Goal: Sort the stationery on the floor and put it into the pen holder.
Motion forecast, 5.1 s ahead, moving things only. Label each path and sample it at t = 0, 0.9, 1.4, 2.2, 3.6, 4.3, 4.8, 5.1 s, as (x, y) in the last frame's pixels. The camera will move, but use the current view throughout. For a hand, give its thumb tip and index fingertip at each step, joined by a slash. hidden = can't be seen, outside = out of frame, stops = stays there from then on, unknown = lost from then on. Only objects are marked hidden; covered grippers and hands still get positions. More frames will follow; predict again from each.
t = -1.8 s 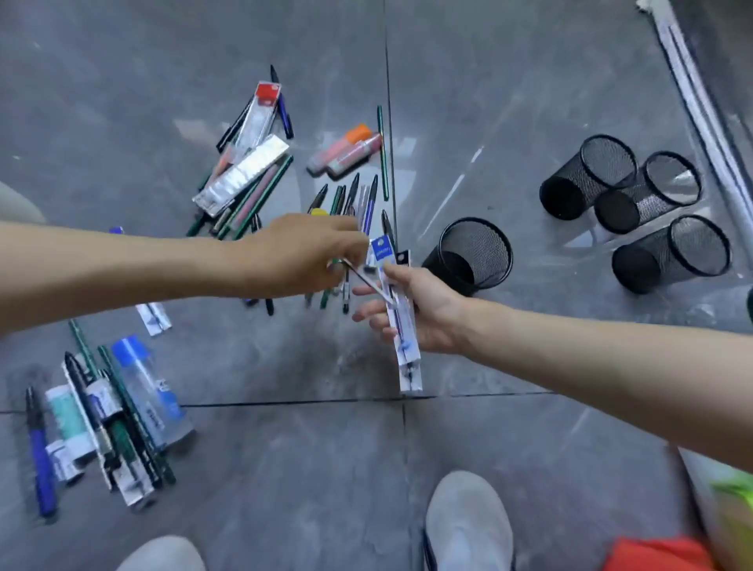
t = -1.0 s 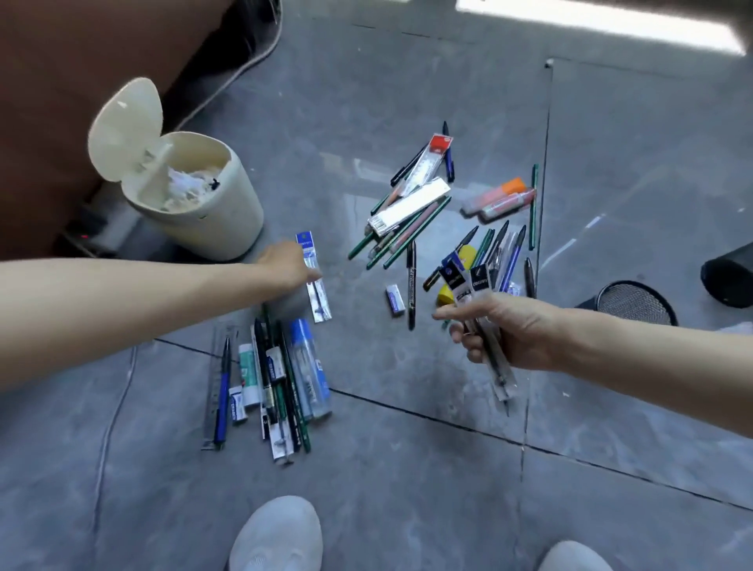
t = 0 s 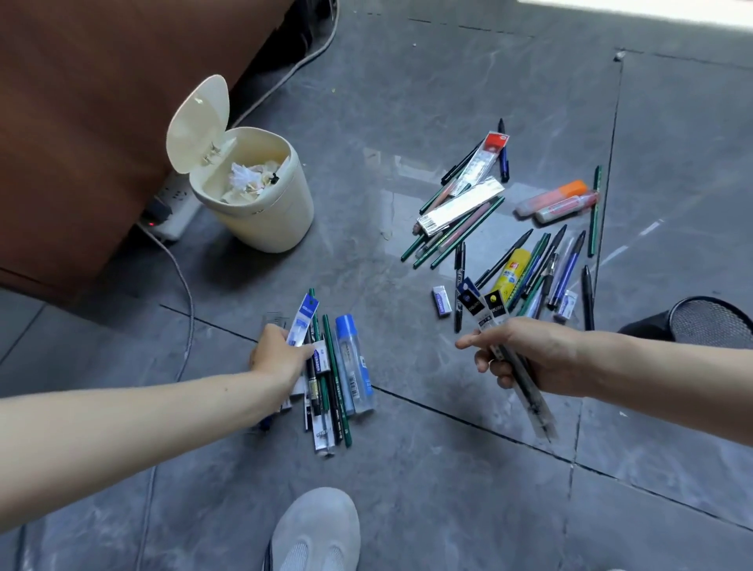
bundle of pen refill packs: (508, 357) (517, 367) (522, 372) (522, 373) (553, 385) (538, 376) (565, 359) (542, 360)
blue-topped refill pack: (294, 336) (314, 307) (318, 344) (332, 326) (510, 440) (497, 423) (514, 274) (494, 289)
white and black refill packs: (321, 412) (321, 412) (330, 400) (326, 402) (529, 386) (513, 374) (530, 371) (537, 378)
left hand: (313, 342)/(293, 342) (332, 316)/(324, 328) (344, 365)/(312, 353) (341, 362)/(334, 357) (520, 385)/(520, 387) (519, 364)/(528, 368) (545, 312)/(512, 316) (537, 306)/(512, 321)
right hand: (460, 344)/(453, 350) (467, 352)/(461, 359) (471, 357)/(464, 363) (474, 355)/(467, 362) (514, 314)/(496, 351) (492, 331)/(489, 347) (512, 322)/(523, 348) (491, 337)/(491, 351)

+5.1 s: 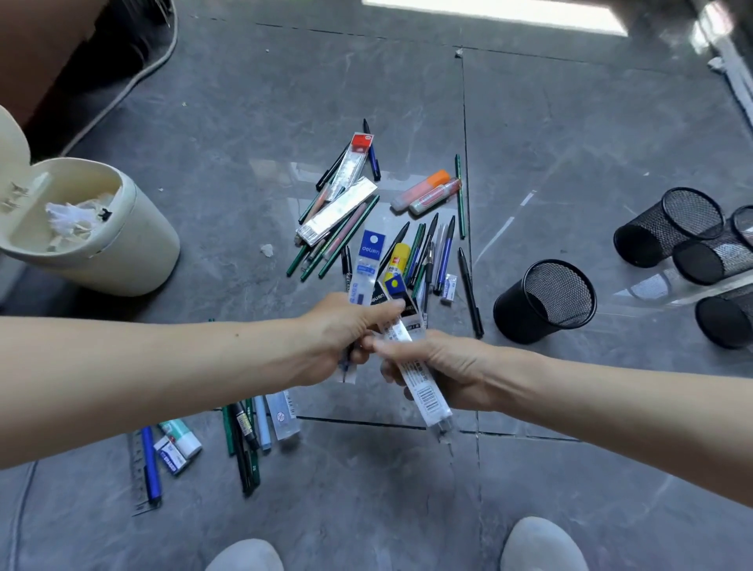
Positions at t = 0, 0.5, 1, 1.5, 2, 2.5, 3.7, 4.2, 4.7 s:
bundle of pen refill packs: (418, 353) (426, 356) (446, 340) (462, 305) (455, 319) (497, 230) (589, 274) (560, 285) (563, 282)
blue-topped refill pack: (361, 294) (388, 341) (441, 329) (460, 306) (456, 320) (506, 227) (602, 263) hidden hidden
white and black refill packs: (416, 371) (428, 368) (448, 352) hidden hidden hidden hidden hidden hidden
black mesh pen holder: (546, 301) (546, 301) (546, 301) (546, 301) (546, 301) (546, 301) (546, 301) (546, 301) (542, 318)
left hand: (407, 301)/(389, 320) (387, 334)/(404, 333) (419, 339)/(413, 314) (469, 317)/(494, 253) (451, 324)/(472, 279) (468, 231)/(480, 144) (551, 271)/(574, 250) (542, 280)/(540, 243) (551, 304)/(542, 253)
right hand: (369, 342)/(372, 355) (372, 309)/(379, 334) (406, 339)/(413, 340) (430, 319)/(430, 290) (435, 332)/(430, 309) (479, 243)/(478, 242) (576, 249)/(587, 237) (588, 248)/(592, 263) (541, 351)/(543, 317)

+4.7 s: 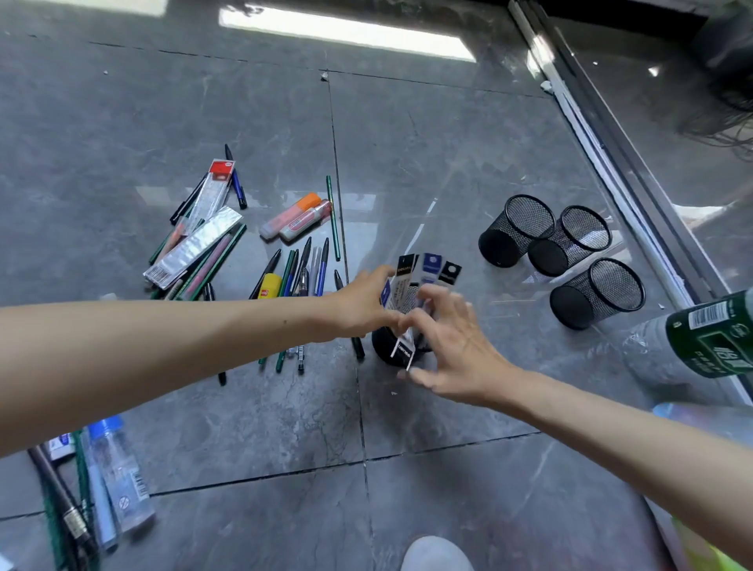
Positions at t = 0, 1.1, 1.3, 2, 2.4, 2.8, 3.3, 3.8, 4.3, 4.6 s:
bundle of pen refill packs: (418, 297) (417, 228) stops
black mesh pen holder: (406, 334) (410, 282) (418, 261) (430, 251) stops
black mesh pen holder: (515, 231) (515, 231) (515, 231) (504, 266) (427, 323) (353, 362) (340, 352) stops
clear glue bottle with blue cap: (120, 473) (120, 473) (120, 473) (120, 473) (120, 473) (120, 473) (105, 495) (161, 422) (161, 441) (167, 452)
left hand: (411, 320)/(402, 269) (385, 266)/(390, 272) (396, 244)/(395, 236) (364, 260)/(359, 275) (338, 325)/(331, 330) (173, 367)/(177, 366) (131, 426)/(108, 402) (186, 352)/(189, 357) outside outside
right hand: (408, 368)/(406, 333) (468, 238)/(473, 228) (492, 256)/(498, 224) (491, 282)/(494, 284) (403, 339)/(408, 350) (335, 421)/(317, 400) (208, 423)/(195, 411) (150, 447)/(154, 437) (131, 461)/(169, 444) (129, 470)/(173, 456)

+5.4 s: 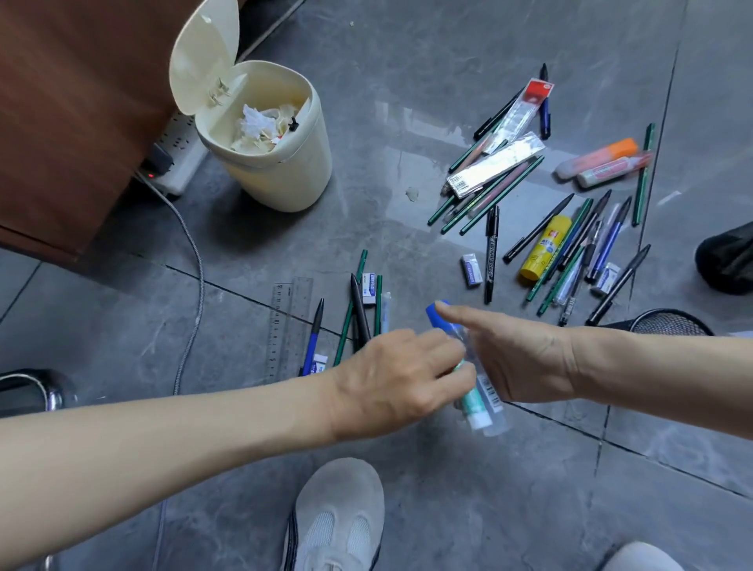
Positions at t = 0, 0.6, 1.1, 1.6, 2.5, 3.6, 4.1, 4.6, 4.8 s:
clear glue bottle with blue cap: (468, 367) (474, 342) (478, 347) (488, 334) outside outside (701, 327) (693, 337) (696, 338)
green and white glue stick: (471, 398) (498, 352) (502, 358) (516, 349) outside outside (721, 352) (659, 369) (659, 369)
clear plastic rulers: (288, 330) (289, 331) (297, 340) (394, 299) outside (692, 319) (708, 309) (710, 314) (703, 312)
left hand: (436, 348)/(447, 361) (304, 333)/(247, 333) (310, 335)/(286, 332) (405, 307)/(404, 298) (726, 267)/(734, 263) (694, 303)/(703, 297) (701, 301)/(703, 295) (703, 301)/(702, 298) (716, 309)/(712, 290)
right hand: (428, 310)/(415, 360) (450, 353)/(441, 337) (453, 357)/(444, 342) (446, 328)/(458, 328) outside outside (681, 317)/(689, 302) (667, 330)/(712, 293) (683, 323)/(709, 293)

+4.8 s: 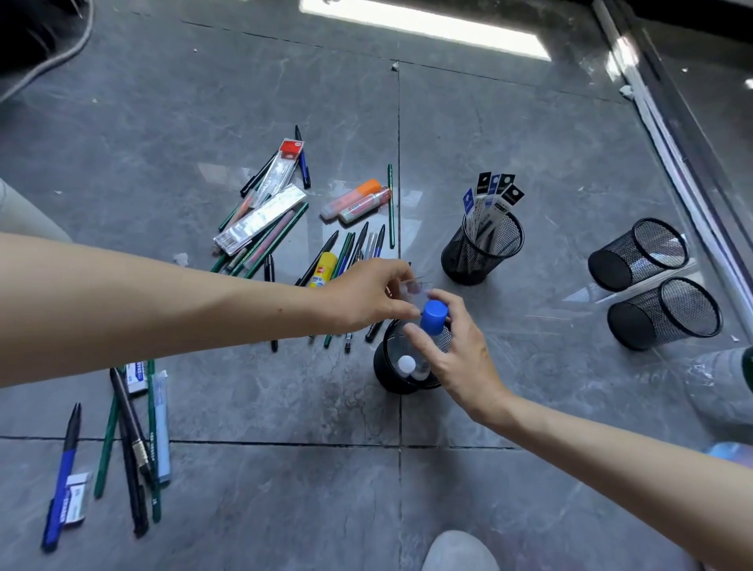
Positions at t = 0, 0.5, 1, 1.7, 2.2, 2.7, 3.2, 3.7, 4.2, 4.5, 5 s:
silvery refill pack with red top: (260, 219) (260, 219) (271, 213) (335, 251) (366, 197) (394, 223) (395, 216) (416, 244) (439, 200) (509, 175) (552, 225)
silvery refill pack with red top: (278, 174) (278, 174) (278, 174) (278, 174) (282, 171) (267, 154) (388, 219) (415, 244) (436, 202) (506, 174) (549, 225)
black-topped refill pack: hidden hidden hidden hidden hidden (287, 182) (287, 182) (297, 188) (361, 154) (459, 153) (493, 203)
left hand: (421, 308)/(419, 293) (388, 319)/(394, 287) (284, 215)/(251, 206) (305, 219)/(318, 215) (286, 182)/(263, 170) (266, 165)/(260, 178) (364, 212)/(359, 229) (284, 199)/(279, 197) (369, 179)/(369, 168) (467, 163)/(462, 171) (507, 199)/(500, 187)
right hand: (402, 326)/(420, 295) (447, 261)/(432, 273) (379, 267)/(378, 279) (319, 203)/(315, 222) (362, 197)/(355, 200) (371, 208)/(371, 207) (359, 204)/(357, 201) (384, 219)/(378, 222) (392, 174)/(395, 181) (454, 195)/(463, 194) (521, 210)/(529, 208)

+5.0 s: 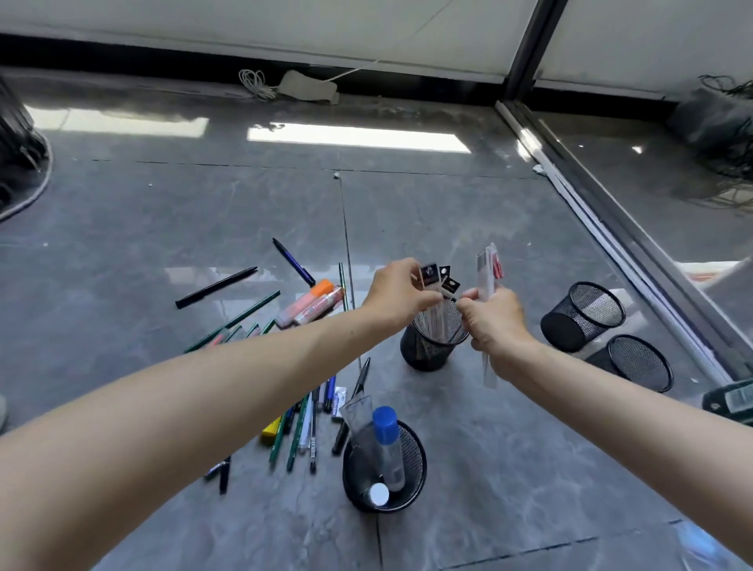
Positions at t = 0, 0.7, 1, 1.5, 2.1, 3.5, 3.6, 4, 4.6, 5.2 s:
clear glue bottle with blue cap: (389, 447) (389, 447) (389, 447) (389, 447) (389, 447) (389, 447) (389, 447) (389, 447) (387, 453) (409, 469)
silvery refill pack with red top: (489, 312) (398, 321) (389, 353) (386, 319) (413, 371) (433, 374) (419, 374) (373, 368) (356, 402) (377, 428)
silvery refill pack with red top: (487, 312) (393, 319) (385, 351) (380, 318) (405, 377) (429, 380) (416, 380) (371, 376) (354, 411) (375, 433)
pair of orange and pink highlighters: (309, 305) (319, 298) (327, 291) (350, 286) (374, 416) (370, 531) stops
left hand: (443, 295)/(435, 285) (320, 303)/(302, 290) (313, 308)/(313, 291) (357, 322)/(361, 302) (382, 412)/(387, 426) (400, 425)/(405, 378) (389, 407)/(408, 359) (387, 336)/(349, 353) (376, 337)/(335, 339) (305, 358)/(302, 348)
right hand: (459, 301)/(464, 300) (374, 328)/(375, 334) (363, 348)/(363, 355) (341, 284)/(350, 305) (357, 364)/(382, 400) (415, 374)/(408, 395) (405, 385)/(400, 398) (359, 400)/(369, 373) (388, 440)/(381, 434) (404, 401)/(394, 411)

